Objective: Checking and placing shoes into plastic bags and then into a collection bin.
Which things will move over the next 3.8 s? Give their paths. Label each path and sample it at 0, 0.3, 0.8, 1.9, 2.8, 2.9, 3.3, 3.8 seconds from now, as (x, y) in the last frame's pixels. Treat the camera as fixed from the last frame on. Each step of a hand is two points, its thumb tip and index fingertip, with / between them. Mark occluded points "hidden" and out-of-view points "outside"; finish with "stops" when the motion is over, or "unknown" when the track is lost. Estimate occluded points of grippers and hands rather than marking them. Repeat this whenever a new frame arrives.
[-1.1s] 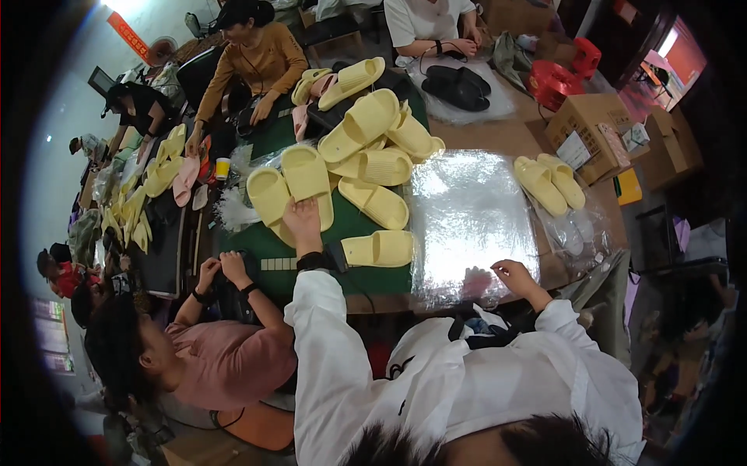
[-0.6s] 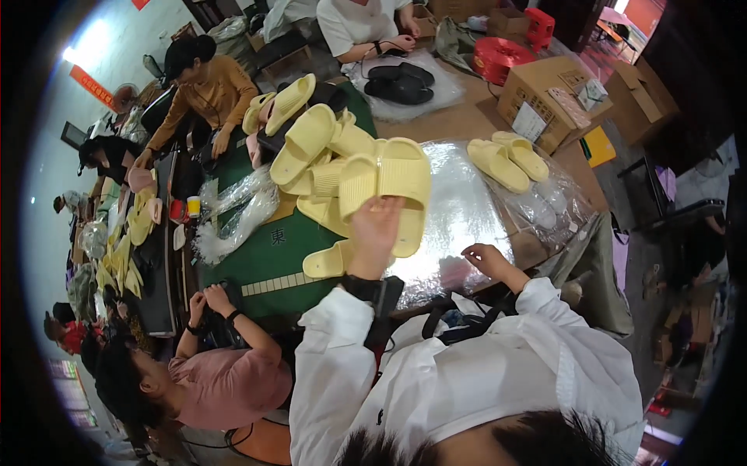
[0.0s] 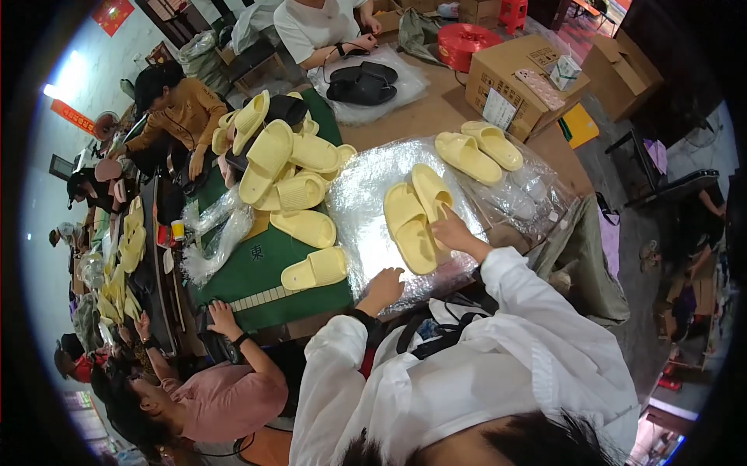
pair of yellow slippers: (420, 214) (421, 215) (425, 216) (448, 290) (460, 250) (457, 247) (431, 209) (409, 210)
clear plastic bag: (394, 221) (394, 221) (394, 221) (395, 222) (382, 220) (384, 219) (425, 219) (453, 220)
left hand: (402, 284)/(404, 273) (402, 296)/(412, 280) (409, 301)/(416, 284) (390, 248)/(392, 242) (404, 251)/(410, 233) (409, 254)/(414, 233) (432, 280)/(437, 252) (416, 217)/(416, 198)
right hand: (433, 234)/(430, 226) (422, 208)/(424, 197) (420, 228)/(423, 217) (466, 290)/(457, 287) (460, 262)/(465, 258) (455, 261)/(460, 257) (424, 232)/(426, 221) (422, 249)/(424, 216)

